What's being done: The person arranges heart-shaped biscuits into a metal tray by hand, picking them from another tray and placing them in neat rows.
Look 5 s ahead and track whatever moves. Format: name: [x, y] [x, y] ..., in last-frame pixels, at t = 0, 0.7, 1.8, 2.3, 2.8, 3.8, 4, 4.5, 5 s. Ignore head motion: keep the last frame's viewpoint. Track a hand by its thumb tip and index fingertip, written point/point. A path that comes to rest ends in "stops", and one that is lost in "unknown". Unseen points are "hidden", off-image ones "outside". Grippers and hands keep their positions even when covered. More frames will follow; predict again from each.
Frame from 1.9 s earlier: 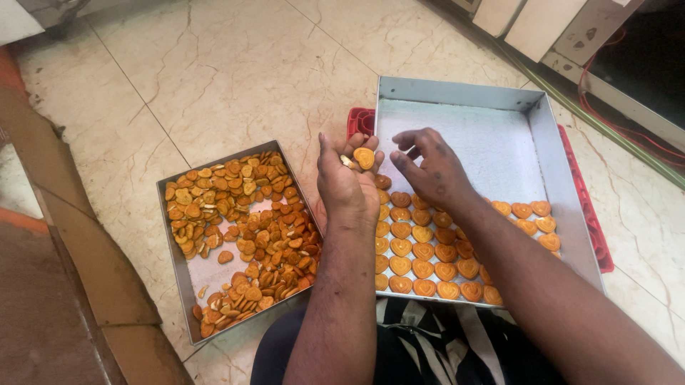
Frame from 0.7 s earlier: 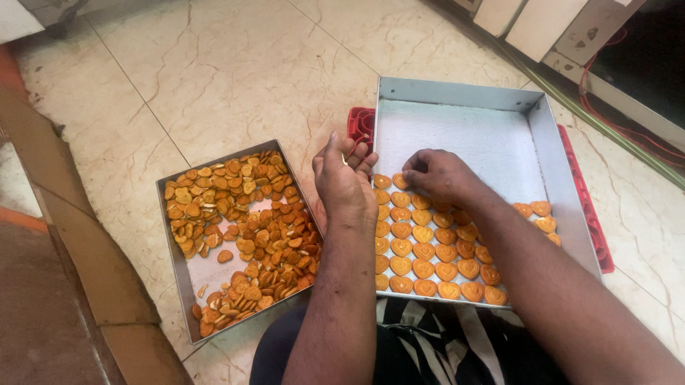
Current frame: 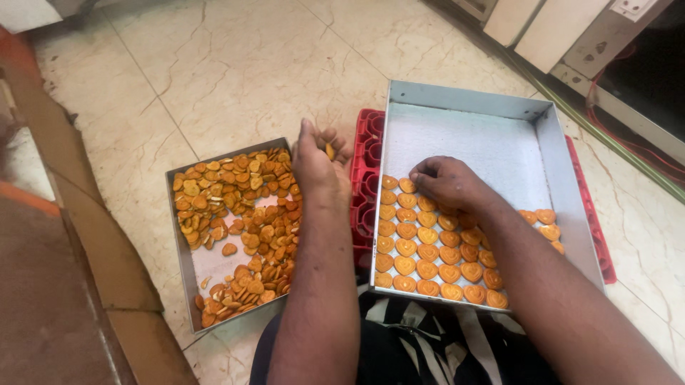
heart-shaped biscuit: hidden hidden hidden [407, 169] [418, 170] [439, 146] [434, 166] [431, 186] [427, 188]
small handful of biscuits: hidden hidden [240, 205] [372, 158] [371, 159] [385, 162] stops
left hand: [303, 123]/[318, 131] [317, 226]/[303, 202] [207, 177]/[226, 188] [321, 130]/[365, 133] [324, 129]/[363, 134] [354, 125]/[377, 138] [357, 126]/[376, 138] [362, 126]/[377, 137] [365, 126]/[379, 136]
right hand: [414, 178]/[416, 180] [412, 177]/[416, 182] [414, 175]/[415, 180] [412, 182]/[417, 155] [410, 179]/[416, 160] [441, 146]/[445, 129] [432, 163]/[437, 160] [429, 183]/[439, 182] [426, 186]/[435, 182]

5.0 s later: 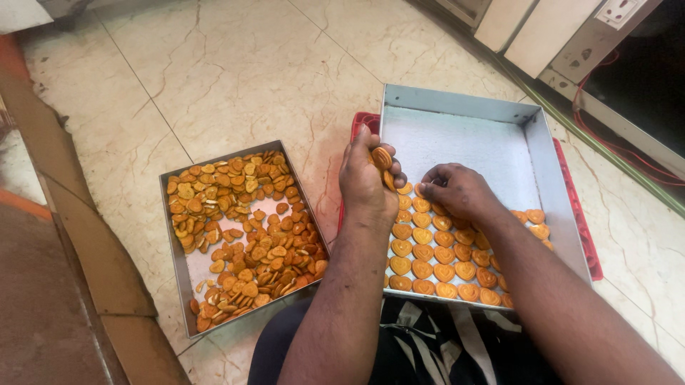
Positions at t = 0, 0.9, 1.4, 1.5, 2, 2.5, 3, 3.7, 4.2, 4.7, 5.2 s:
heart-shaped biscuit: hidden [403, 168] [444, 175] [442, 183] [438, 194] hidden hidden [437, 192] stops
heart-shaped biscuit: hidden [392, 144] [379, 152] [379, 152] [379, 152] [388, 148] [408, 153] [459, 186] [454, 189] stops
heart-shaped biscuit: hidden hidden hidden hidden hidden [390, 164] [393, 170] [398, 178] [398, 177] [399, 170] [437, 152]
small handful of biscuits: [383, 165] [391, 158] [380, 161] [381, 161] [379, 161] [379, 158] [406, 162] [394, 168] [394, 167] [392, 161] [397, 158]
left hand: [361, 130]/[374, 140] [368, 128]/[385, 127] [364, 135]/[366, 137] [365, 134]/[366, 136] [353, 134]/[368, 136] [328, 140]/[376, 131] [372, 131]/[419, 126] [365, 131]/[397, 139] [366, 131]/[396, 135] [349, 132]/[385, 131] [360, 132]/[393, 129]
right hand: [419, 188]/[427, 185] [403, 181]/[416, 155] [450, 173]/[447, 164] [453, 181]/[447, 176] [446, 194]/[443, 187] [420, 175]/[419, 156] [413, 165]/[410, 147] [459, 186]/[465, 179] [460, 190]/[459, 184] [452, 168]/[454, 161] [442, 154]/[438, 150]

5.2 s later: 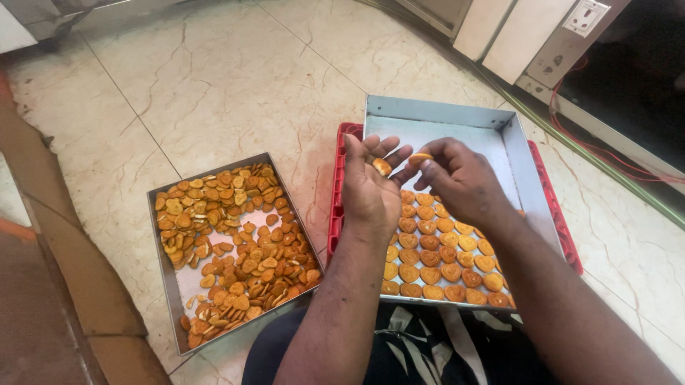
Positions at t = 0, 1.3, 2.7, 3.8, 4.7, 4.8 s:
heart-shaped biscuit: [420, 159] [457, 197] stops
large handful of biscuits: hidden hidden hidden hidden [328, 166] [427, 178]
left hand: [344, 143]/[376, 139] [356, 142]/[372, 147] [228, 218]/[219, 224] [246, 230]/[233, 218] [326, 141]/[316, 140] [427, 147]/[412, 146]
right hand: [424, 161]/[421, 158] [460, 194]/[460, 190] [411, 284]/[403, 257] [413, 263]/[410, 250] [430, 251]/[426, 232] [453, 233]/[451, 210]

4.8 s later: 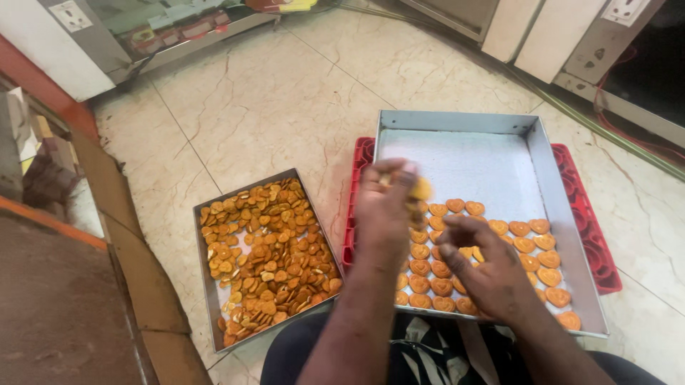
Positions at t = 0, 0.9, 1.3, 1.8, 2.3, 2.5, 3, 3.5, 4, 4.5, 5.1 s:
heart-shaped biscuit: hidden [554, 172] [495, 203] [494, 208] stops
heart-shaped biscuit: hidden hidden hidden hidden hidden hidden hidden [480, 221] [522, 203] [516, 208] [516, 210]
large handful of biscuits: [415, 197] [458, 234] [460, 238] [462, 238] [457, 235] [454, 234] [464, 236] [469, 241] [465, 237] [463, 237] [458, 232]
left hand: [411, 168]/[401, 167] [458, 200]/[449, 206] [461, 203]/[452, 206] [464, 203]/[454, 207] [449, 202]/[448, 203] [442, 197]/[446, 202] [455, 198]/[454, 202] [460, 195]/[464, 208] [462, 199]/[458, 206] [456, 199]/[455, 207] [438, 194]/[454, 205]
right hand: [446, 249]/[448, 226] [557, 171]/[552, 166] [500, 207]/[497, 199] [496, 208]/[501, 204] [496, 212]/[499, 206] [496, 213]/[498, 206] [473, 221]/[462, 194] [489, 235]/[479, 214] [520, 206]/[527, 200] [518, 210]/[519, 203] [519, 210]/[515, 201]

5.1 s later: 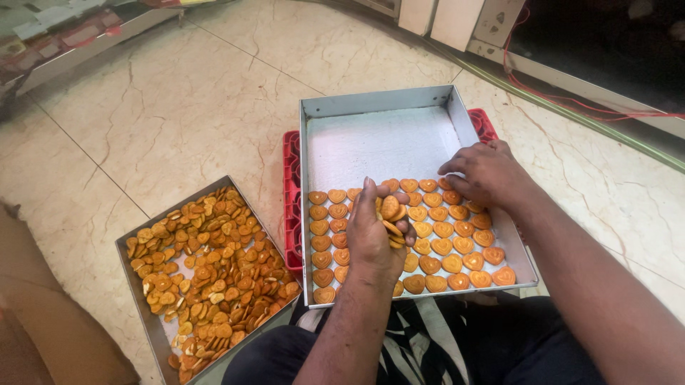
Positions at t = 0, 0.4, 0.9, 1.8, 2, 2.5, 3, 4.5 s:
heart-shaped biscuit: hidden hidden hidden [463, 175] [462, 176] [461, 178] [462, 180] [447, 189]
large handful of biscuits: [392, 218] [399, 233] [402, 231] [392, 223] [392, 223] [389, 223] [385, 222] [273, 211]
left hand: [366, 183]/[384, 191] [376, 180]/[394, 188] [381, 181]/[391, 192] [369, 186]/[388, 189] [370, 186]/[388, 189] [368, 186]/[384, 189] [359, 185]/[376, 188] [229, 191]/[243, 190]
right hand: [449, 182]/[444, 175] [396, 221]/[391, 194] [403, 211]/[405, 200] [461, 174]/[464, 169] [464, 167]/[462, 167] [466, 177]/[465, 174] [463, 180]/[467, 174] [324, 180]/[333, 179]

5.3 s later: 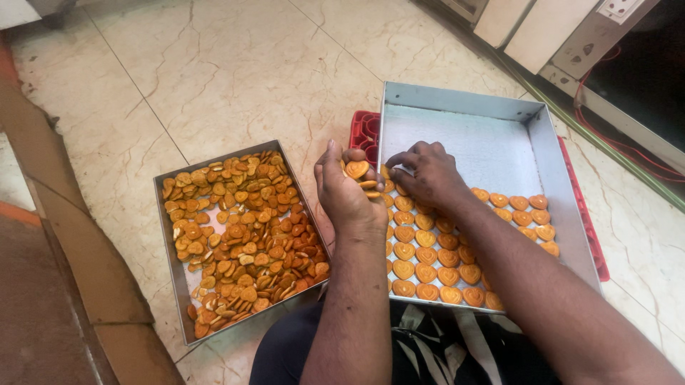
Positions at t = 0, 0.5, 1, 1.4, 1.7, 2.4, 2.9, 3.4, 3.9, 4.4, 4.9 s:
heart-shaped biscuit: hidden hidden hidden hidden [397, 191] [432, 128] [406, 175] stops
heart-shaped biscuit: hidden hidden hidden hidden hidden [372, 181] [370, 178] [372, 175] [377, 177] [392, 167] [429, 173]
large handful of biscuits: [362, 178] [366, 176] [387, 187] [387, 181] [388, 181] [365, 181] [365, 179] [365, 177] stops
left hand: [329, 146]/[338, 150] [328, 147]/[348, 150] [366, 149]/[374, 151] [364, 148]/[379, 152] [359, 144]/[380, 149] [336, 150]/[351, 158] [339, 148]/[350, 153] [331, 149]/[350, 152] [347, 147]/[363, 140] [346, 150]/[360, 150] [342, 148]/[362, 150]
right hand: [391, 173]/[390, 166] [385, 188]/[378, 171] [398, 203]/[378, 185] [419, 192]/[389, 188] [411, 206]/[399, 188] [434, 139]/[440, 126] [415, 175]/[414, 168] [412, 176]/[412, 172] [385, 182]/[387, 164] [400, 177]/[396, 171] [439, 166]/[441, 169]

